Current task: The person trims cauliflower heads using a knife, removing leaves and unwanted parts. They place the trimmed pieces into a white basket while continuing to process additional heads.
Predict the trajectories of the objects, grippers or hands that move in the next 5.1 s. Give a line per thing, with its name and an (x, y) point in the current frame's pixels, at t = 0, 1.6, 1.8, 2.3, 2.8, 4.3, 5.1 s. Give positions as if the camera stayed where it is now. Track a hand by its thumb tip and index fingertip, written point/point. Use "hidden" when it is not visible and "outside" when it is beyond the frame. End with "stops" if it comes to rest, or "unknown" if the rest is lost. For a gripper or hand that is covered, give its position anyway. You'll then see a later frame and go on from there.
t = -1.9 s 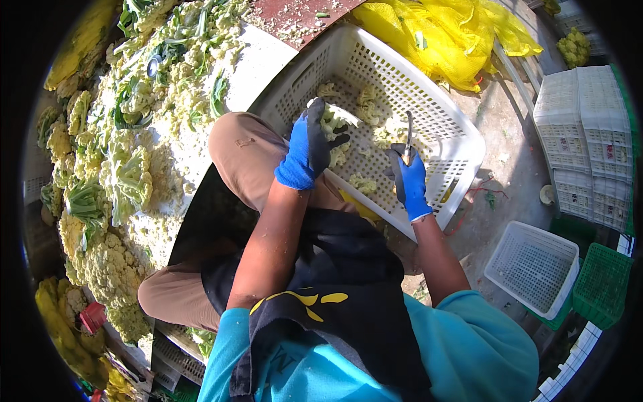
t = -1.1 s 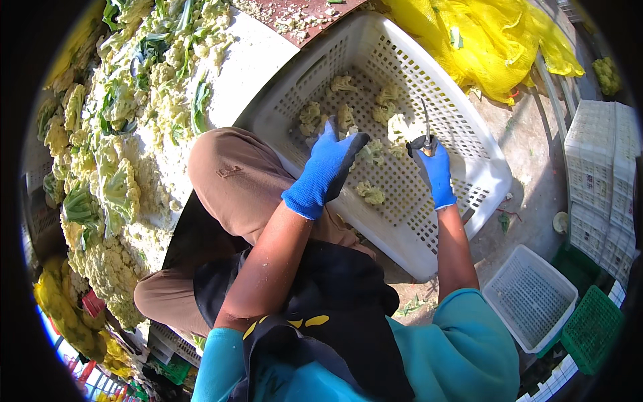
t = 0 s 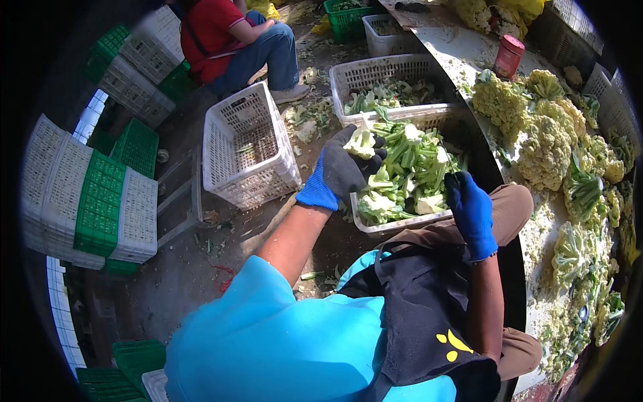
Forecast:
curved knife: hidden outside outside (510, 386) (519, 388) outside outside
cauliflower head: (573, 253) (573, 253) (573, 253) (563, 247) (570, 347) (480, 401) (475, 399)
left hand: (358, 127)/(380, 131) outside/(479, 396) (546, 366)/(568, 340) (562, 245)/(575, 228) (563, 331)/(581, 337) (470, 401)/outside (470, 398)/outside
right hand: (449, 183)/(456, 181) outside outside (511, 383)/(514, 378) (507, 393)/(523, 391) outside outside

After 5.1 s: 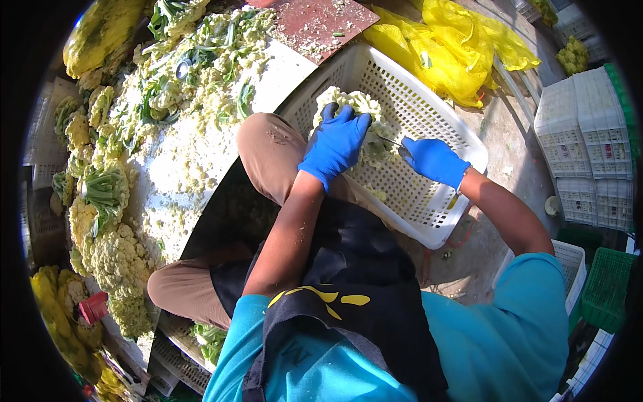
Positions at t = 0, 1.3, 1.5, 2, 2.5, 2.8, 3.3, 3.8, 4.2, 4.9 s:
curved knife: (395, 144) (420, 156) (429, 163) (403, 204) (391, 112) (392, 107) (360, 140) (366, 148) (378, 124) (365, 124)
cauliflower head: (355, 121) (280, 99) (180, 113) (163, 177) (154, 176) stops
branched cauliflower floret cluster: hidden (404, 165) (404, 165) (402, 181) (377, 124) (324, 117) (323, 113) (334, 109) (338, 115) (339, 111)
left hand: (357, 133)/(365, 121) (261, 117)/(258, 97) (177, 148)/(168, 132) (147, 175)/(116, 186) (344, 115)/(349, 97) (345, 117)/(343, 96) (346, 123)/(343, 105) (353, 129)/(336, 102) (344, 122)/(343, 104) (349, 117)/(344, 97)
right hand: (404, 155)/(410, 152) (415, 160)/(416, 164) (415, 168)/(418, 169) (396, 212)/(403, 205) (388, 139)/(381, 129) (369, 132)/(381, 126) (347, 144)/(357, 150) (346, 145)/(346, 148) (363, 133)/(365, 133) (366, 140)/(374, 124)

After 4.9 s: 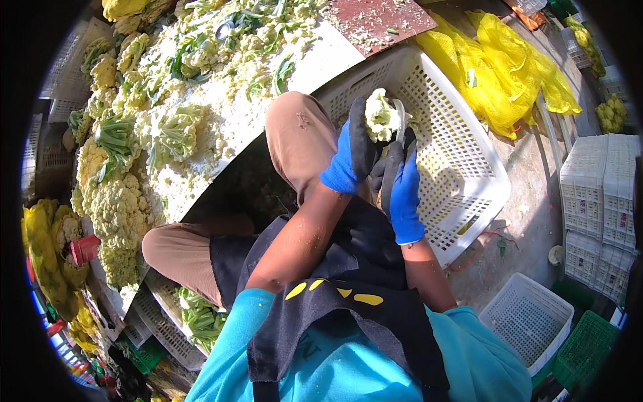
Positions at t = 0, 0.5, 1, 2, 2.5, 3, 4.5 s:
curved knife: (400, 131) (384, 138) (394, 132) (442, 155) (391, 134) (402, 137) (227, 93)
cauliflower head: (170, 134) (170, 134) (170, 134) (170, 134) (170, 134) (170, 134) (182, 123)
branched cauliflower floret cluster: (382, 115) (379, 118) (385, 112) (397, 123) hidden hidden hidden
left hand: (386, 121)/(385, 98) (373, 110)/(375, 105) (373, 106)/(382, 113) (395, 138)/(380, 118) (340, 75)/(341, 58) (346, 81)/(345, 61) (184, 135)/(165, 120)
right hand: (397, 147)/(408, 132) (375, 143)/(402, 129) (386, 142)/(395, 130) (439, 152)/(428, 160) (387, 137)/(391, 133) (394, 141)/(397, 139) (216, 112)/(222, 104)

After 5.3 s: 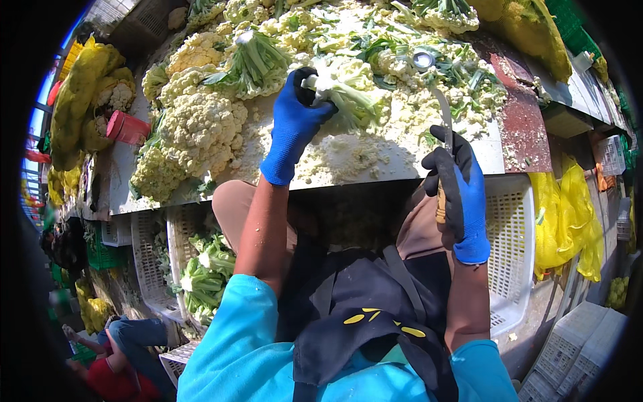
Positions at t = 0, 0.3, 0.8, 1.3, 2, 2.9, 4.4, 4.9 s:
curved knife: (447, 141) (475, 140) (524, 254) (500, 249) (502, 265) (491, 268) (489, 267) (501, 264)
cauliflower head: (348, 95) (429, 133) (521, 196) (491, 220) (502, 234) (487, 242) (495, 237) (486, 226)
left hand: (332, 105)/(317, 76) (413, 133)/(395, 95) (508, 192)/(504, 158) (487, 229)/(490, 206) (491, 240)/(505, 219) (483, 246)/(496, 233) (491, 248)/(502, 228) (485, 233)/(477, 213)
right hand: (438, 149)/(436, 134) (457, 152)/(478, 132) (509, 272)/(527, 254) (490, 256)/(513, 244) (494, 269)/(516, 258) (487, 272)/(487, 262) (487, 269)/(498, 260) (492, 271)/(506, 269)

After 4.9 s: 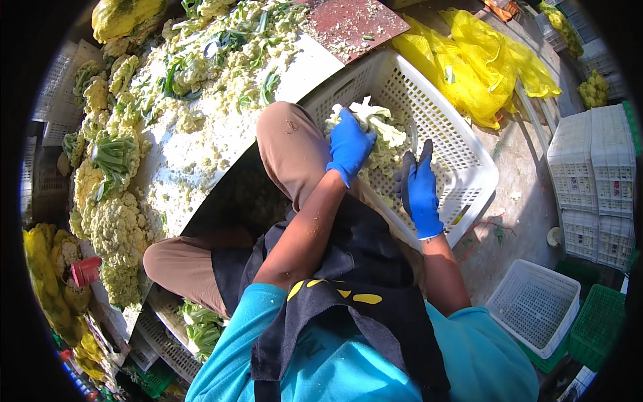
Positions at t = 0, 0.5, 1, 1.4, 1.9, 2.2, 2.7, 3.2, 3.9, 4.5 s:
curved knife: (415, 144) (392, 152) (413, 177) (429, 150) (438, 150) (407, 153) (408, 157) (435, 138) (414, 128) (380, 132)
cauliflower head: (370, 123) (371, 122) (399, 134) (403, 133) (385, 124) (391, 130) (389, 132) (373, 118) (377, 122) (372, 112)
left hand: (373, 129)/(351, 118) (382, 133)/(363, 113) (383, 136)/(393, 115) (387, 164)/(383, 125) (374, 142)/(373, 126) (380, 151)/(383, 137) (383, 153)/(384, 139) (376, 124)/(362, 112) (373, 119)/(365, 112) (370, 113)/(358, 111)
right hand: (408, 157)/(428, 144) (389, 156)/(416, 138) (412, 151)/(402, 143) (405, 153)/(415, 143) (428, 153)/(428, 149) (410, 167)/(411, 160) (404, 166)/(410, 160) (438, 145)/(423, 158) (419, 131)/(403, 147) (377, 137)/(379, 146)

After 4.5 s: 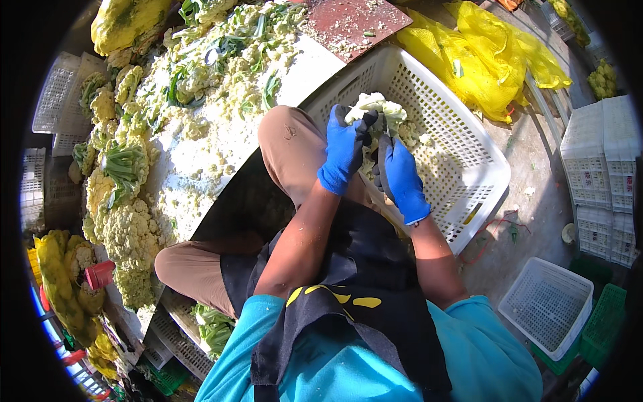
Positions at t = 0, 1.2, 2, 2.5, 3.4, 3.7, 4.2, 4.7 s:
curved knife: (386, 133) (430, 131) (440, 164) (414, 166) (403, 128) (416, 133) (391, 145) (385, 148)
cauliflower head: (375, 114) (370, 107) (189, 169) hidden hidden hidden hidden hidden
cauliflower floret chunk: hidden hidden (407, 168) (400, 168) (386, 131) (386, 128) (385, 131) (386, 126)
left hand: (373, 114)/(361, 113) (384, 136)/(379, 118) (191, 185)/(194, 172) (230, 354)/(226, 363) (389, 140)/(380, 137) (382, 138)/(375, 136) (381, 140)/(369, 135) (375, 129)/(368, 125)
right hand: (383, 138)/(386, 147) (430, 135)/(415, 147) (440, 167)/(435, 180) (402, 176)/(412, 162) (399, 153)/(409, 129) (408, 157)/(412, 144) (389, 154)/(391, 158) (383, 158)/(390, 155)

